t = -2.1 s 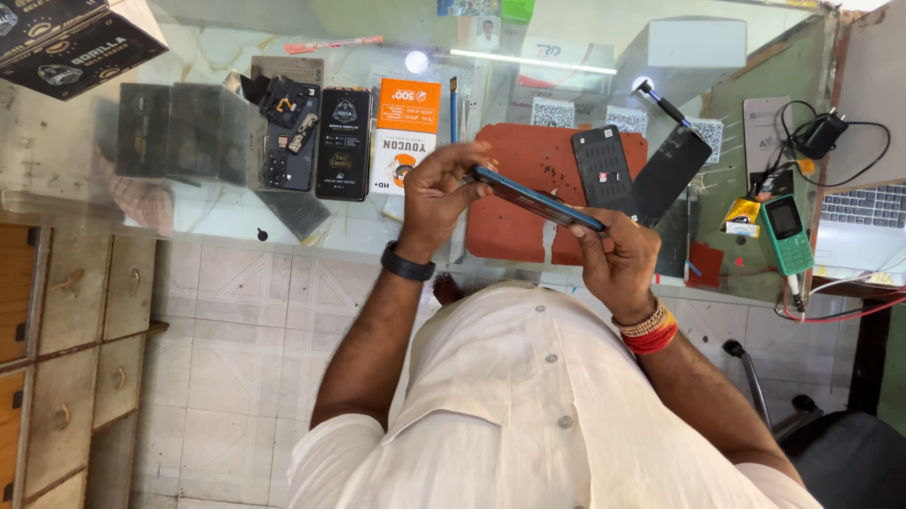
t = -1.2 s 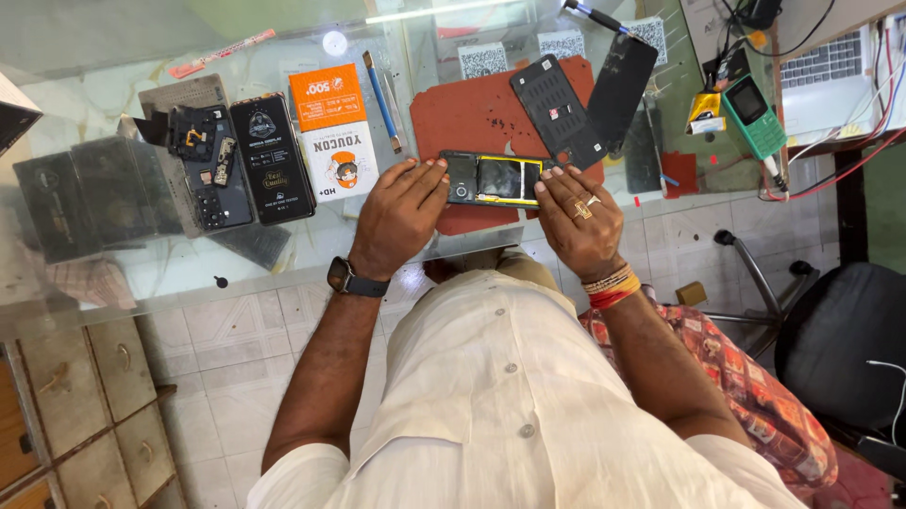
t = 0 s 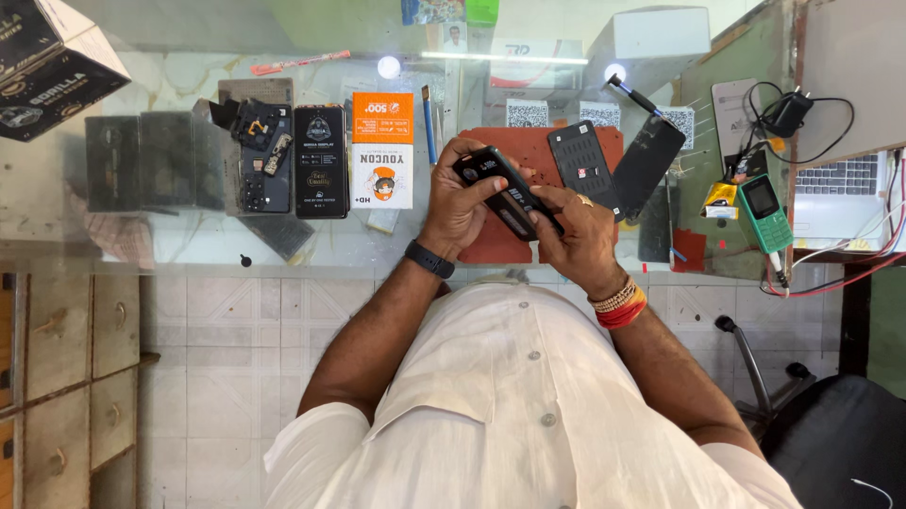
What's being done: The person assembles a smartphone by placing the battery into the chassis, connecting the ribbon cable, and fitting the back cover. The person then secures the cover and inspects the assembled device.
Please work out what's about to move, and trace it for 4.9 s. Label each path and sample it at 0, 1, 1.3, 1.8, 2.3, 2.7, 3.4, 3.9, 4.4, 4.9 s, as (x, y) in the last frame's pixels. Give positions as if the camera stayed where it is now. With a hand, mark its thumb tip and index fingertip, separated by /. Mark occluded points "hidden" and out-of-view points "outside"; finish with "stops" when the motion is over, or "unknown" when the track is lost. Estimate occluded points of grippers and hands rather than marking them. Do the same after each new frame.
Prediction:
blue smartphone with exposed battery: (507, 194) (504, 195) (513, 193) (531, 194) (518, 180) (527, 184) (526, 186) (526, 195) (518, 233) (520, 227)
left hand: (504, 180)/(485, 147) (491, 164)/(486, 149) (498, 160)/(495, 151) (524, 157)/(517, 154) (519, 130)/(510, 125) (537, 135)/(532, 128) (533, 139)/(528, 133) (517, 163)/(512, 151) (468, 220)/(480, 209) (465, 222)/(483, 200)
right hand: (533, 213)/(537, 189) (532, 213)/(533, 186) (542, 211)/(542, 184) (561, 208)/(564, 180) (547, 199)/(553, 169) (551, 209)/(562, 181) (552, 212)/(563, 184) (545, 235)/(562, 207) (543, 264)/(539, 250) (533, 258)/(534, 246)

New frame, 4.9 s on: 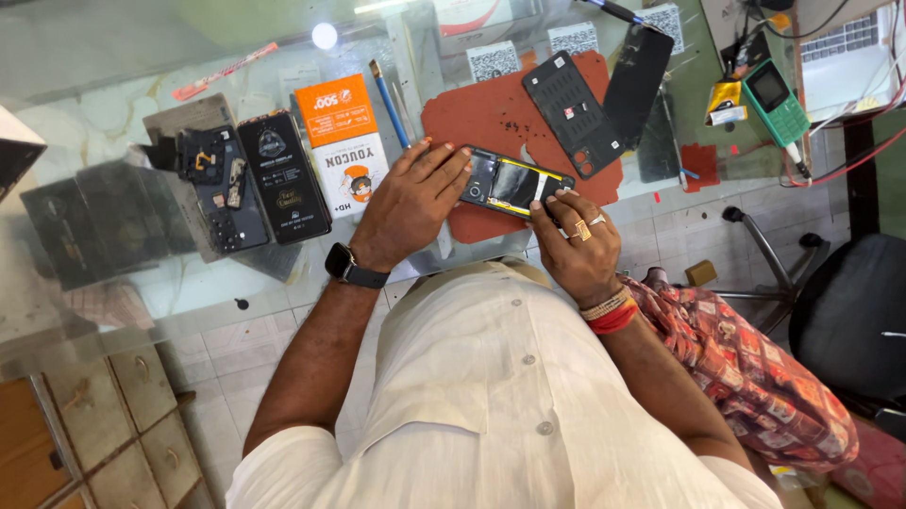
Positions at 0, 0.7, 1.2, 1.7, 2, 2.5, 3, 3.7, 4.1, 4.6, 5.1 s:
blue smartphone with exposed battery: (512, 185) (513, 177) (507, 180) (507, 177) (513, 174) (511, 174) (513, 172) (512, 175) (513, 174) (510, 169) (507, 167)
precision screwdriver: (617, 10) (617, 10) (617, 10) (617, 10) (617, 10) (617, 10) (654, 6) (596, 123) (594, 123) (546, 142) (542, 142)
left hand: (454, 196)/(466, 167) (519, 248)/(508, 189) (518, 244)/(507, 193) (521, 245)/(505, 193) (524, 237)/(511, 186) (523, 237)/(521, 191) (531, 245)/(527, 197) (533, 245)/(527, 197) (538, 244)/(530, 203) stops
right hand: (534, 215)/(533, 203) (532, 216)/(530, 197) (535, 226)/(548, 166) (535, 222)/(555, 158) (536, 215)/(560, 155) (609, 58)/(620, 27) outside (583, 133)/(626, 91) (584, 129)/(628, 87) (542, 150)/(582, 100) (537, 152)/(572, 100)

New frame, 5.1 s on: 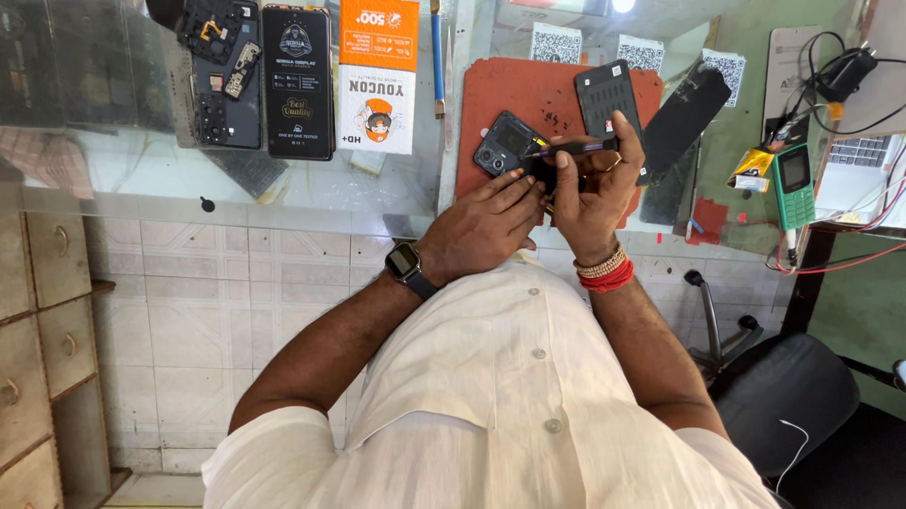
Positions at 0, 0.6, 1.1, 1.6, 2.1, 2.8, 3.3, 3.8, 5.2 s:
precision screwdriver: (573, 147) (569, 150) (546, 148) (541, 145) (543, 142) (584, 137) (608, 135) (617, 139) (557, 114)
left hand: (528, 251)/(537, 206) (529, 249)/(538, 207) (535, 252)/(541, 205) (526, 240)/(543, 204) (526, 244)/(537, 214) (522, 244)/(532, 216) (524, 241)/(541, 207) (525, 242)/(538, 209) (532, 228)/(538, 213)
right hand: (563, 156)/(618, 116) (558, 157)/(603, 119) (542, 153)/(550, 120) (529, 154)/(537, 112) (528, 151)/(538, 111) (523, 159)/(526, 129) (596, 138)/(650, 110) (607, 136)/(664, 113) (551, 119)/(586, 82)

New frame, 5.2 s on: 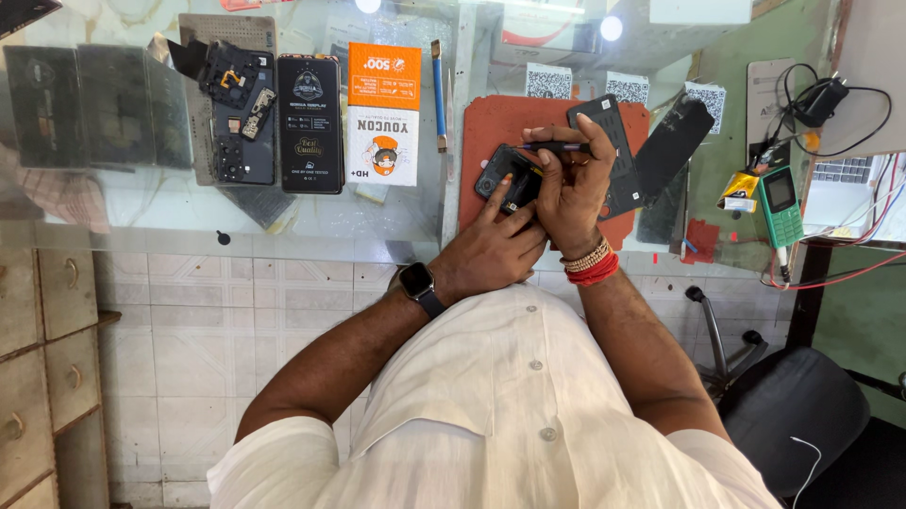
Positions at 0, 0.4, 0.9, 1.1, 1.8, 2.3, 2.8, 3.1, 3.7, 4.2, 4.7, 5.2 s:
precision screwdriver: (552, 146) (550, 147) (548, 147) (546, 147) (532, 146) (527, 141) (522, 136) (519, 133) (514, 127) (570, 147) (619, 164) (602, 159)
left hand: (532, 252)/(538, 237) (532, 253)/(537, 237) (532, 253)/(537, 237) (532, 253)/(537, 237) (532, 254)/(540, 235) (531, 260)/(539, 234) (523, 273)/(554, 226) (517, 264)/(542, 227) (531, 253)/(543, 224) stops
right hand: (546, 150)/(577, 117) (544, 150)/(574, 118) (543, 150)/(573, 117) (540, 150)/(569, 116) (527, 148)/(539, 108) (516, 140)/(528, 95) (511, 131)/(511, 94) (509, 128)/(507, 85) (505, 135)/(501, 91) (508, 144)/(506, 104) (600, 162)/(668, 137) (587, 160)/(647, 130)

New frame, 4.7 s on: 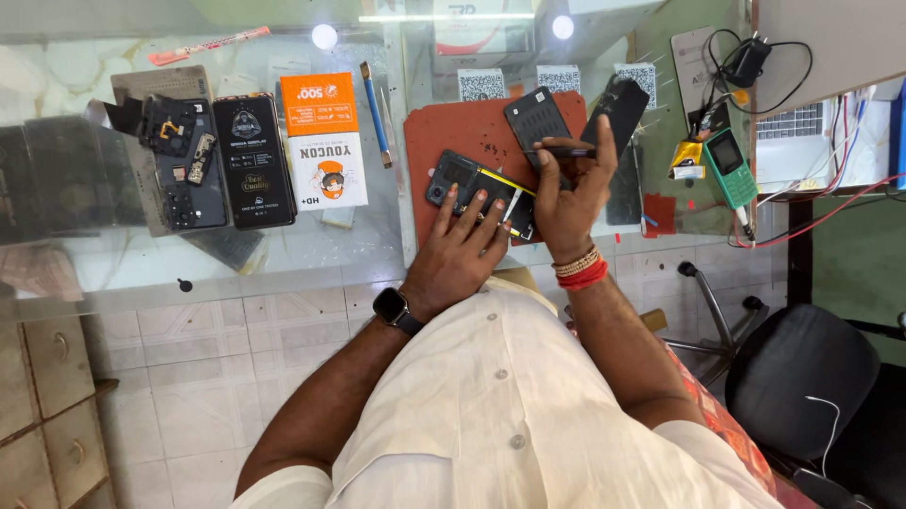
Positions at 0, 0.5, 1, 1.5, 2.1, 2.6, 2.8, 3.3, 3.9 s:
precision screwdriver: (563, 151) (546, 149) (529, 153) (477, 149) (477, 148) (478, 151) (476, 151) hidden hidden
right hand: (546, 152)/(603, 117) (533, 152)/(582, 114) (503, 159)/(555, 111) (450, 159)/(488, 97) (449, 160)/(488, 97) (450, 164)/(489, 101) (449, 165)/(487, 102) (434, 187)/(435, 145) (437, 189)/(425, 152)

